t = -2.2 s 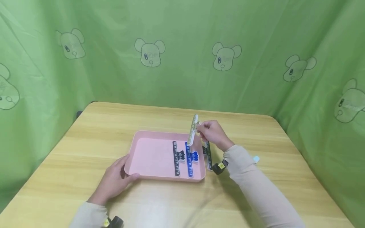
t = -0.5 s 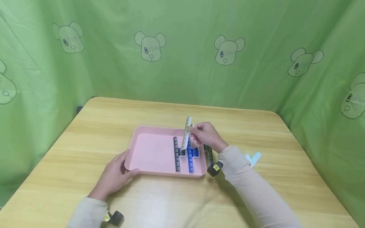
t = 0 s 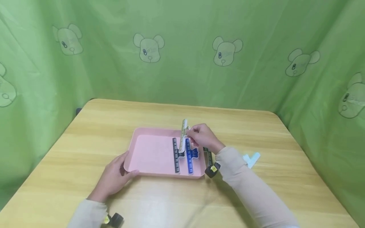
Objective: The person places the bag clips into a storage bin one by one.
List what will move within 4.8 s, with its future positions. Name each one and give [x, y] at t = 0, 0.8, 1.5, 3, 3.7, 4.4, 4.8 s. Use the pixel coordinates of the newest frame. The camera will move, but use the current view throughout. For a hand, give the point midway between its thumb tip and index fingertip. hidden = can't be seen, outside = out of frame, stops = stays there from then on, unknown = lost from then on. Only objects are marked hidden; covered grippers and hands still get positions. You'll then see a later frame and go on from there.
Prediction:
beige and white bag clip: [184, 135] [180, 138] [176, 139] [172, 143] [169, 147] stops
right hand: [197, 134] [192, 136] [189, 137] [184, 140] [182, 144] stops

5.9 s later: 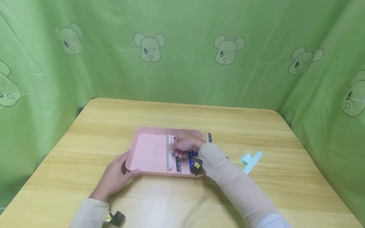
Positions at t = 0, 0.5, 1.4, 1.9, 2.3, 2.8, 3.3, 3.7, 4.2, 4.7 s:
right hand: [181, 151] [182, 151] [183, 152] [183, 151] [186, 148] [191, 143] [201, 140] [213, 139] [228, 142] [243, 150]

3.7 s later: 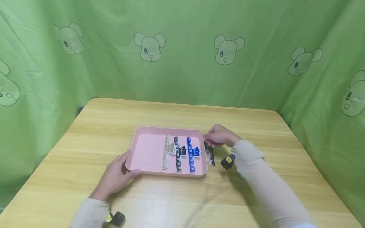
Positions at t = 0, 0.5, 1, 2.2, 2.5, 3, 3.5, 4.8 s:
light blue bag clip: [253, 161] [253, 161] [253, 161] [235, 155] [231, 152] [231, 152] [231, 151] [229, 149]
right hand: [214, 139] [228, 142] [243, 150] [250, 149] [247, 148] [246, 151] [245, 150] [242, 145]

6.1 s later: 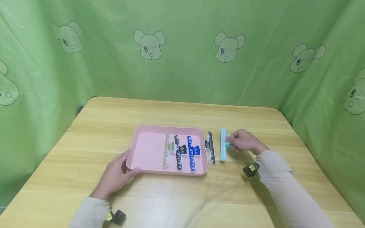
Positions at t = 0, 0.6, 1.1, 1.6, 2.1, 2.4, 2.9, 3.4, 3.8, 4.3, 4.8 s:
light blue bag clip: [224, 144] [221, 143] [218, 142] [215, 141] [214, 141] [212, 140] [207, 140] [203, 140] [199, 139] [196, 139] [193, 139]
right hand: [237, 141] [235, 140] [231, 139] [229, 139] [227, 137] [225, 137] [221, 137] [216, 136] [213, 135] [209, 135] [206, 135]

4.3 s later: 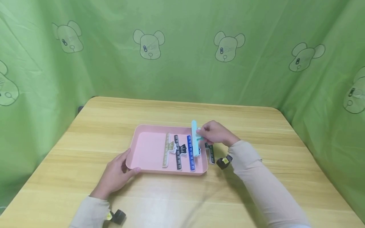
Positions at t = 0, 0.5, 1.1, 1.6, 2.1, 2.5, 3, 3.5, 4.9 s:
light blue bag clip: [196, 138] [192, 138] [189, 138] [185, 139] [180, 140] [178, 141] [174, 142] [170, 144] [161, 149]
right hand: [209, 135] [206, 135] [201, 135] [197, 136] [193, 137] [191, 137] [188, 139] [183, 140] [173, 144]

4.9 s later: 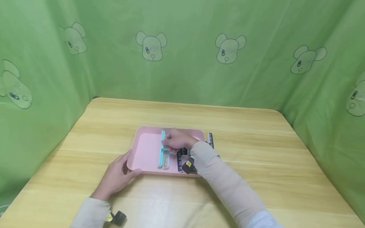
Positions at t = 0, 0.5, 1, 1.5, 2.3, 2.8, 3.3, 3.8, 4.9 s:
light blue bag clip: [162, 149] [159, 151] [159, 151] [154, 150] stops
right hand: [174, 145] [170, 146] [171, 146] [172, 147] [183, 143] [196, 140] [207, 139] [214, 139] [214, 145]

